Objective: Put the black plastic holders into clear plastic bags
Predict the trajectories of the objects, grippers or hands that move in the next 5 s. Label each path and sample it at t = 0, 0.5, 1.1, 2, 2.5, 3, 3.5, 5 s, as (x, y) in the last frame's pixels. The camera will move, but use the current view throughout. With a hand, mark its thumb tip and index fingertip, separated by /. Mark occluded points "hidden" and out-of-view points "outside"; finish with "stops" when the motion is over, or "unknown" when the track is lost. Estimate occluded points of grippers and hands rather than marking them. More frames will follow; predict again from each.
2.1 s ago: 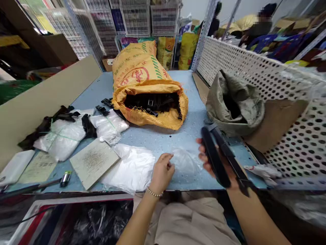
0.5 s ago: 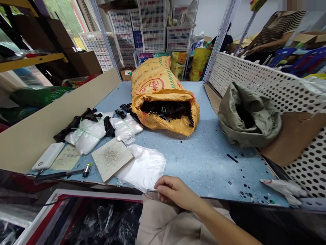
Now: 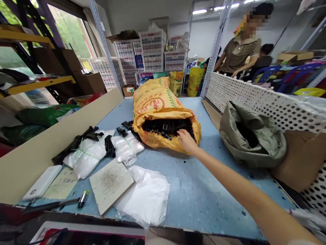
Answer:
black plastic holder: hidden (184, 133) (189, 164) (199, 180) stops
black plastic holder: hidden hidden hidden hidden (179, 138) (180, 175) (179, 178) (191, 183)
right hand: (180, 140)/(177, 134) (190, 142)/(190, 141) (192, 158)/(190, 158) (177, 138)/(172, 136) (180, 141)/(181, 138) (180, 163)/(180, 159) (183, 166)/(182, 162) (195, 162)/(189, 162)

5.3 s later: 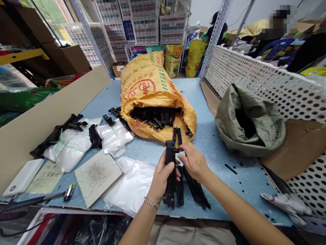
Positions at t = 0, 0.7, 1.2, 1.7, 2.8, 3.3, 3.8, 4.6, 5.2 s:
black plastic holder: (170, 173) (164, 170) (185, 178) stops
black plastic holder: (177, 137) (177, 137) (177, 136) (172, 178) stops
black plastic holder: (188, 131) (188, 131) (188, 131) (188, 131) (190, 125) (174, 175) (161, 173) (155, 175) (161, 177)
left hand: (174, 162)/(171, 151) (162, 159)/(166, 159) (169, 176)/(165, 164) (175, 167)/(169, 155) (166, 178)/(164, 167) (180, 168)/(179, 166) (163, 164)/(164, 162) (166, 179)/(162, 173) (166, 179)/(159, 167)
right hand: (180, 160)/(177, 154) (169, 187)/(173, 187) (180, 140)/(181, 134) (176, 155)/(177, 158) (189, 131)/(190, 125) (185, 155)/(184, 160) (170, 192)/(174, 196) (171, 196)/(175, 205) (171, 194)/(174, 209)

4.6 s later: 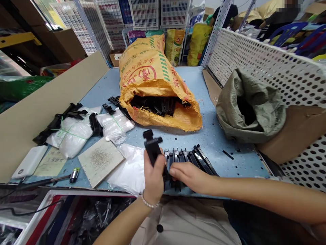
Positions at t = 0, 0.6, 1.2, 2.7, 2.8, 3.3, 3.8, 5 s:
black plastic holder: (156, 155) (162, 157) (159, 155) (173, 176) (175, 166) (160, 170) (154, 171) (141, 161)
clear plastic bag: hidden hidden hidden hidden hidden (140, 170) (140, 170) (133, 174)
left hand: (166, 158)/(163, 154) (166, 158)/(160, 149) (164, 156)/(160, 150) (154, 180)/(152, 183) (148, 180)/(141, 178) (136, 175)/(133, 180) (136, 173)/(137, 176) (119, 176)/(127, 169)
right hand: (170, 174)/(174, 182) (171, 173)/(174, 186) (170, 176)/(171, 184) (184, 193)/(180, 176) (180, 185)/(178, 171) (164, 183)/(162, 179) (160, 183)/(158, 181) (146, 167)/(146, 168)

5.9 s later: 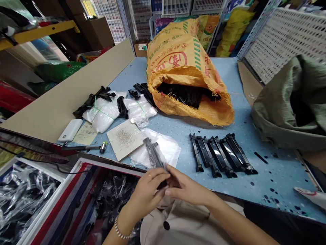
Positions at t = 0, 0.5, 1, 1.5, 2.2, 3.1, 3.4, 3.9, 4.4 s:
black plastic holder: (199, 152) (196, 152) (197, 151) (170, 151) (169, 151) (182, 148) (177, 164) (171, 164) (122, 212)
clear plastic bag: hidden hidden (162, 153) (160, 160) (160, 160) (162, 156) (162, 154) (161, 155) (120, 197)
left hand: (160, 190)/(169, 174) (125, 215)/(128, 214) (165, 155)/(164, 158) (160, 155)/(160, 158) (161, 157)/(158, 160) (151, 157)/(157, 147) (160, 164)/(168, 148) (158, 174)/(166, 154) (134, 220)/(139, 209)
right hand: (166, 194)/(159, 171) (201, 161)/(200, 149) (199, 160)/(195, 155) (171, 162)/(167, 159) (171, 162)/(169, 162) (183, 161)/(180, 159) (182, 170)/(178, 173) (177, 167)/(173, 171) (197, 168)/(195, 162)

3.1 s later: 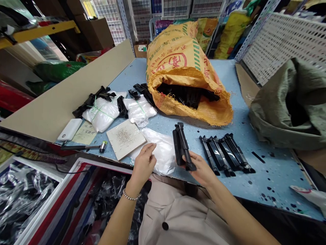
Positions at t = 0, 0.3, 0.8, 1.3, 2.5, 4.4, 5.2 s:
black plastic holder: (225, 154) (225, 154) (225, 154) (225, 154) (225, 154) (220, 157) (199, 149)
black plastic holder: (210, 154) (210, 154) (210, 154) (210, 154) (188, 146) hidden hidden
black plastic holder: (182, 146) (178, 163) (172, 163) (123, 209) hidden hidden hidden
clear plastic bag: (162, 155) (162, 152) (161, 154) (121, 195) hidden hidden hidden
left hand: (152, 156)/(157, 146) (160, 162)/(168, 147) (158, 172)/(166, 153) (134, 218)/(139, 207) (170, 152)/(168, 154) unknown
right hand: (183, 159)/(180, 157) (182, 169)/(178, 171) (177, 166)/(173, 169) (197, 167)/(195, 161) (187, 156)/(185, 156) (227, 160)/(228, 154) (198, 158)/(192, 157)

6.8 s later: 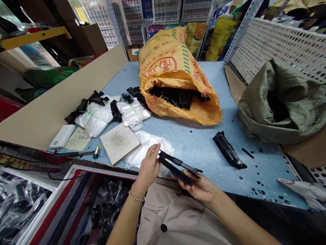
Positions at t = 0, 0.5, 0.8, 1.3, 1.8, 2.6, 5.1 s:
black plastic holder: (229, 150) (229, 150) (220, 146) (208, 154) (175, 153) (154, 148) hidden
black plastic holder: (177, 167) (148, 181) hidden hidden hidden hidden hidden
clear plastic bag: (159, 154) (147, 173) hidden hidden hidden hidden hidden
left hand: (158, 161)/(163, 146) (153, 203)/(160, 190) unknown
right hand: (184, 172)/(179, 174) (185, 174)/(181, 171) (220, 149)/(217, 141) (215, 158)/(213, 150) (179, 162)/(176, 162) (159, 155)/(158, 156) unknown

